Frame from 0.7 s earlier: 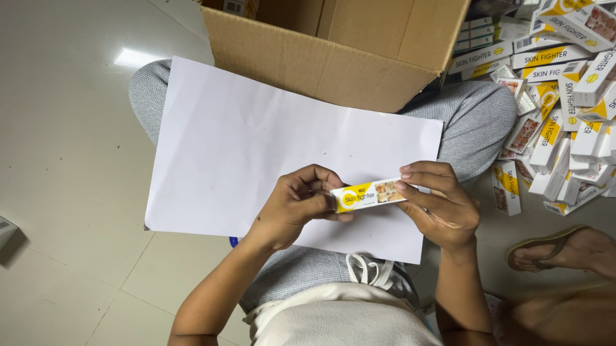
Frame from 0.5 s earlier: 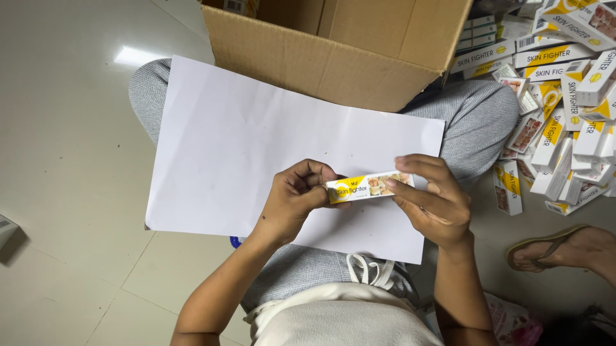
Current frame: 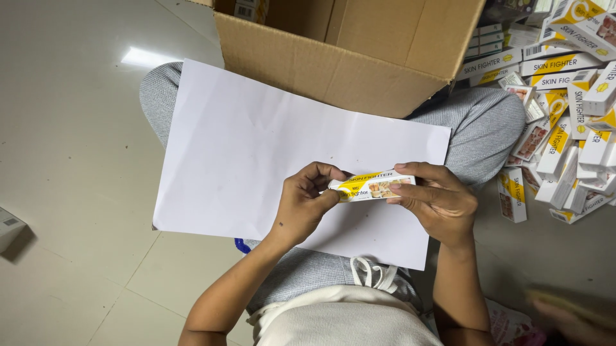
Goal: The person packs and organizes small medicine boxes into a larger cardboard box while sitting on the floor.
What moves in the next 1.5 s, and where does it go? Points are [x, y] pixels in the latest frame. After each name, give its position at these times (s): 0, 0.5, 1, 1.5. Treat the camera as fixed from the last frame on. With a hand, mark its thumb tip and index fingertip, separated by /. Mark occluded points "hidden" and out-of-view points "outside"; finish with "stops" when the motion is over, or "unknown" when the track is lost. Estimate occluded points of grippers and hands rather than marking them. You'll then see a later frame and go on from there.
right hand: [390, 198]/[394, 186] [389, 195]/[396, 182] [389, 192]/[397, 178] [403, 194]/[412, 181]

